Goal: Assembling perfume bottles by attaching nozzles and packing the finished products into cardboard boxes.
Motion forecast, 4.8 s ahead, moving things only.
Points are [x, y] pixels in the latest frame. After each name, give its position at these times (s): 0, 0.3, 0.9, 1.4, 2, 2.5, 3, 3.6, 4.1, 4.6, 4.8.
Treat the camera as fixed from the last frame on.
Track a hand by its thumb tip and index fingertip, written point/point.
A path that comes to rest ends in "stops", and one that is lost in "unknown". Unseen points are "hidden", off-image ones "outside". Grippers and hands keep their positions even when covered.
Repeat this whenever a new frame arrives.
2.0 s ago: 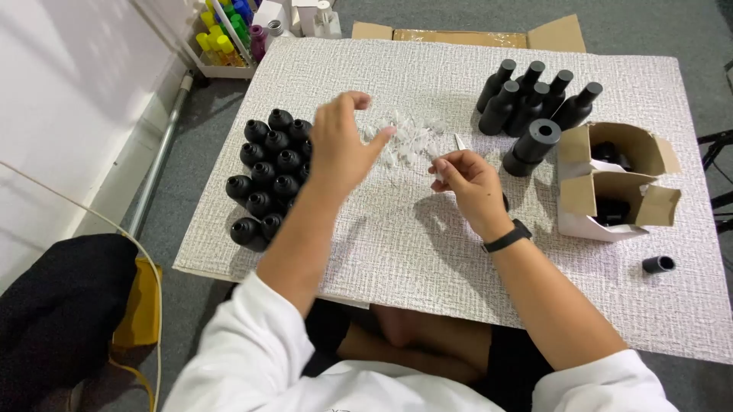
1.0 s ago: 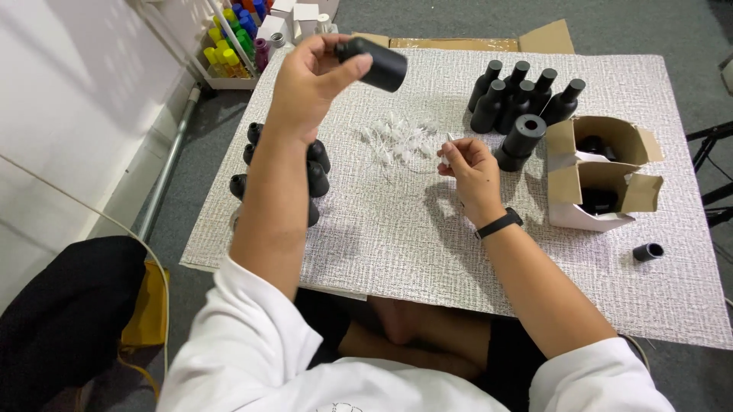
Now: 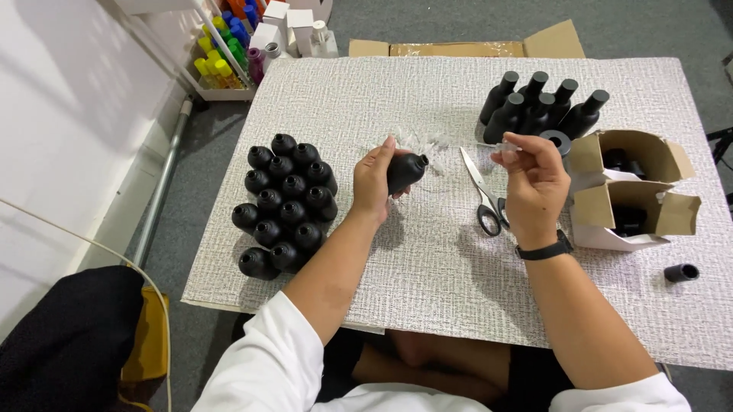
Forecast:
black perfume bottle: [404, 171] [403, 172] [404, 174] [406, 177] [418, 185] [422, 187] [424, 191] stops
clear spray pump with tube: [505, 148] [504, 150] [500, 155] [492, 158] [466, 177] [451, 184] [445, 187] stops
left hand: [389, 139]/[406, 155] [386, 142]/[403, 158] [387, 146]/[407, 159] [391, 149]/[411, 161] [409, 158]/[423, 168] [417, 160]/[424, 173] [419, 164]/[425, 179] stops
right hand: [513, 150]/[510, 136] [513, 152]/[511, 140] [507, 154]/[502, 145] [498, 158]/[491, 149] [467, 175]/[463, 171] [459, 181]/[455, 179] [451, 186]/[450, 183] [450, 188]/[447, 186] [449, 187]/[448, 181] [448, 183]/[451, 189] [448, 183]/[451, 192]

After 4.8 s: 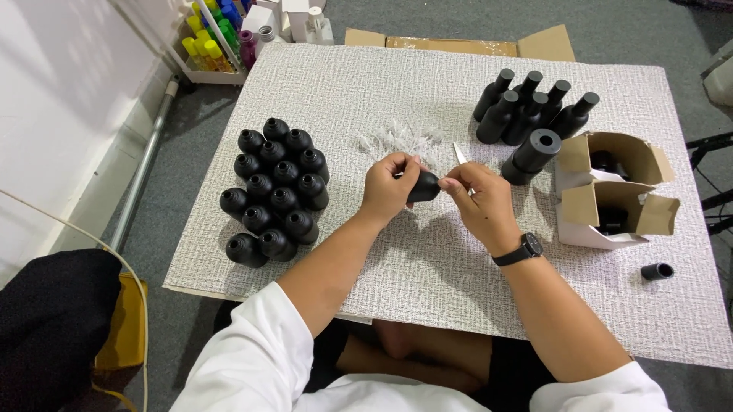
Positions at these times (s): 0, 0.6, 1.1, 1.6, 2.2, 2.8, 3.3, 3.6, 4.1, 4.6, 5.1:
black perfume bottle: [420, 187] [415, 182] [418, 184] [420, 184] [414, 180] [415, 182] [423, 185] [432, 184] [434, 188] [438, 192] [421, 192]
clear spray pump with tube: [441, 183] [442, 176] [442, 179] [442, 182] [443, 172] [443, 175] [448, 174] [447, 176] [445, 177] [444, 179] [425, 178]
left hand: [418, 159]/[423, 172] [408, 155]/[420, 166] [410, 159]/[421, 169] [411, 159]/[423, 170] [407, 156]/[417, 164] [409, 157]/[418, 168] [425, 164]/[427, 176] [445, 184]/[444, 176] [450, 207]/[444, 177] [445, 212]/[441, 177] [420, 209]/[423, 180]
right hand: [443, 175]/[445, 184] [447, 177]/[444, 167] [446, 178]/[444, 172] [443, 178]/[448, 181] [440, 181]/[445, 161] [446, 175]/[443, 167] [451, 171]/[450, 168] [461, 164]/[460, 179] [455, 166]/[463, 188] [499, 151]/[482, 172] [582, 196]/[596, 192]

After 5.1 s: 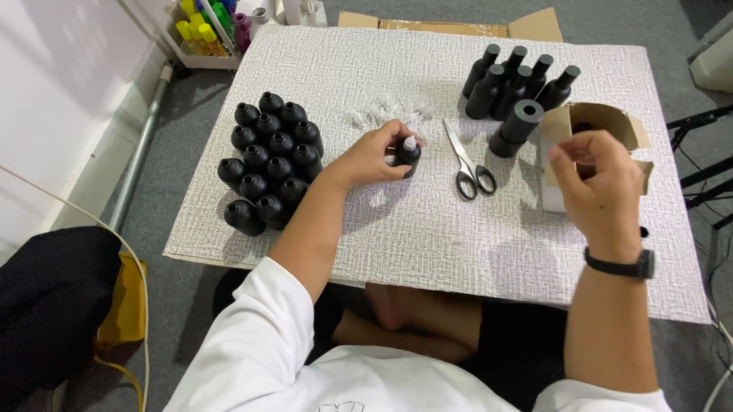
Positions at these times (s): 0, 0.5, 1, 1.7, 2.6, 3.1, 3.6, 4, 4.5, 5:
black perfume bottle: [407, 158] [384, 163] stops
clear spray pump with tube: [410, 143] [386, 147] stops
small open white cardboard box: [558, 189] [575, 209] [355, 252] [271, 279] [341, 245] [356, 234] [379, 225] [374, 214] stops
small black collar ring: hidden hidden hidden hidden hidden hidden hidden [390, 192] [409, 181] hidden
left hand: [406, 172]/[408, 144] [397, 193]/[389, 132] [359, 289]/[340, 204] [321, 285]/[295, 237] [341, 276]/[339, 224] [356, 271]/[353, 214] [379, 260]/[368, 209] [371, 251]/[352, 201] [372, 245]/[355, 196] [371, 248]/[356, 195]
right hand: [553, 153]/[566, 149] [567, 224]/[572, 189] [349, 271]/[337, 258] [307, 277]/[291, 263] [366, 252]/[358, 258] [378, 240]/[377, 250] [405, 225]/[395, 234] [399, 194]/[395, 186] [407, 192]/[401, 170] [416, 180]/[412, 175]

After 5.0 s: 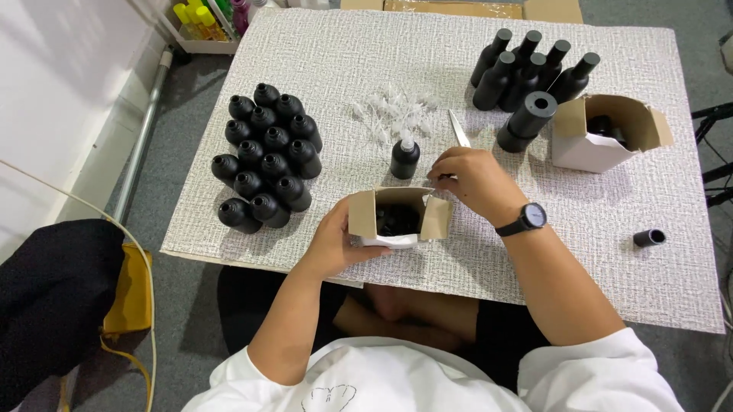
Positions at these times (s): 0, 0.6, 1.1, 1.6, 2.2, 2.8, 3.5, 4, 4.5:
small open white cardboard box: [396, 220] [387, 222] [375, 223] [381, 227] [389, 217] [393, 222] [408, 233] [589, 204] [598, 187]
small black spray nozzle head: hidden hidden hidden hidden [417, 201] [448, 168] stops
left hand: [389, 256]/[373, 201] [386, 245]/[369, 193] [387, 250]/[365, 198] [385, 248]/[377, 197] [382, 247]/[362, 195] [381, 257]/[366, 198] [387, 271]/[372, 202] [379, 261]/[375, 212] [378, 248]/[375, 210]
right hand: [437, 183]/[433, 177] [426, 179]/[433, 183] [392, 226]/[388, 227] [385, 227]/[390, 232] [419, 208]/[414, 192] [458, 174]/[449, 165] [424, 270]/[426, 198] [599, 243]/[632, 176] [613, 226]/[655, 153]

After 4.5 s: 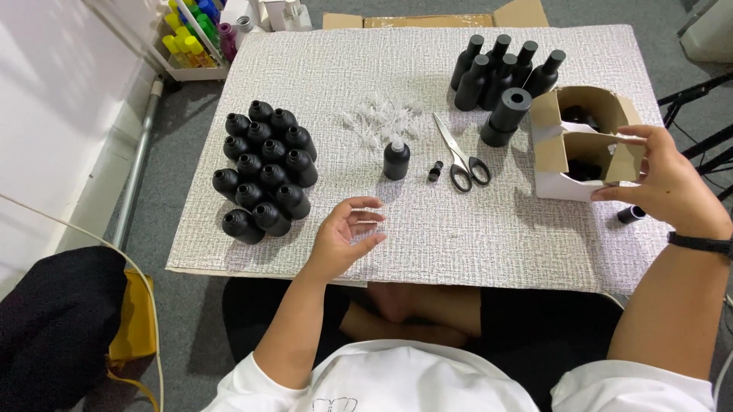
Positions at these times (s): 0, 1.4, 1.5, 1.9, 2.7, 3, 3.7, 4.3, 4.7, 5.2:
black perfume bottle: [396, 160] [404, 132] [403, 131] [406, 134] [407, 133] [406, 135] [396, 133] [402, 137] stops
clear spray pump with tube: [397, 144] [393, 107] [406, 101] [421, 108] [433, 122] [433, 125] [418, 116] [422, 121] [427, 125] [430, 133]
small black collar ring: [433, 175] [445, 134] [446, 136] [455, 131] [450, 121] [447, 123] [458, 114] [454, 113] [449, 121] [440, 132]
left hand: [381, 240]/[375, 204] [417, 138]/[393, 119] [417, 129]/[400, 112] [412, 121]/[413, 112] [425, 135]/[413, 121] [425, 136]/[412, 128] [407, 124]/[398, 124] [411, 129]/[402, 126] [418, 130]/[409, 127] [420, 137]/[412, 133]
right hand: [599, 204]/[630, 133] [455, 131]/[453, 124] [456, 131]/[451, 128] [471, 122]/[463, 131] [448, 124]/[445, 113] [444, 127]/[443, 118] [463, 116]/[464, 117] [464, 114]/[462, 105] [456, 125]/[454, 109] [442, 135]/[442, 119]

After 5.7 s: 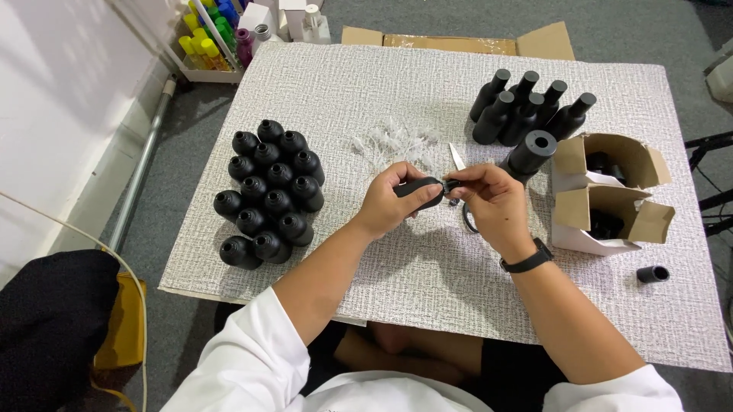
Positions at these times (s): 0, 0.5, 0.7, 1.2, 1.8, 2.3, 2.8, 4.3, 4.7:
black perfume bottle: [419, 191] [418, 194] [417, 189] [415, 178] [404, 167] [408, 176] [408, 186] stops
small black collar ring: [452, 185] [450, 188] [450, 180] [445, 164] [438, 156] [440, 173] [438, 185] hidden hidden
black cylindrical pressing tool: [529, 154] [529, 154] [529, 154] [522, 159] [514, 147] [484, 169] [479, 177] [475, 184] [477, 178]
left hand: [435, 187]/[426, 184] [434, 190]/[422, 189] [434, 186]/[424, 182] [422, 170]/[421, 166] [419, 171]/[403, 156] [433, 189]/[414, 161] [433, 203]/[417, 178] [436, 208]/[419, 182] [445, 197]/[422, 177]
right hand: [452, 185]/[454, 173] [446, 190]/[447, 177] [448, 184]/[450, 166] [506, 165]/[521, 128] [519, 148]/[551, 127] [490, 169]/[507, 143] [478, 178]/[497, 155] [478, 175]/[490, 160] [484, 169]/[497, 159]

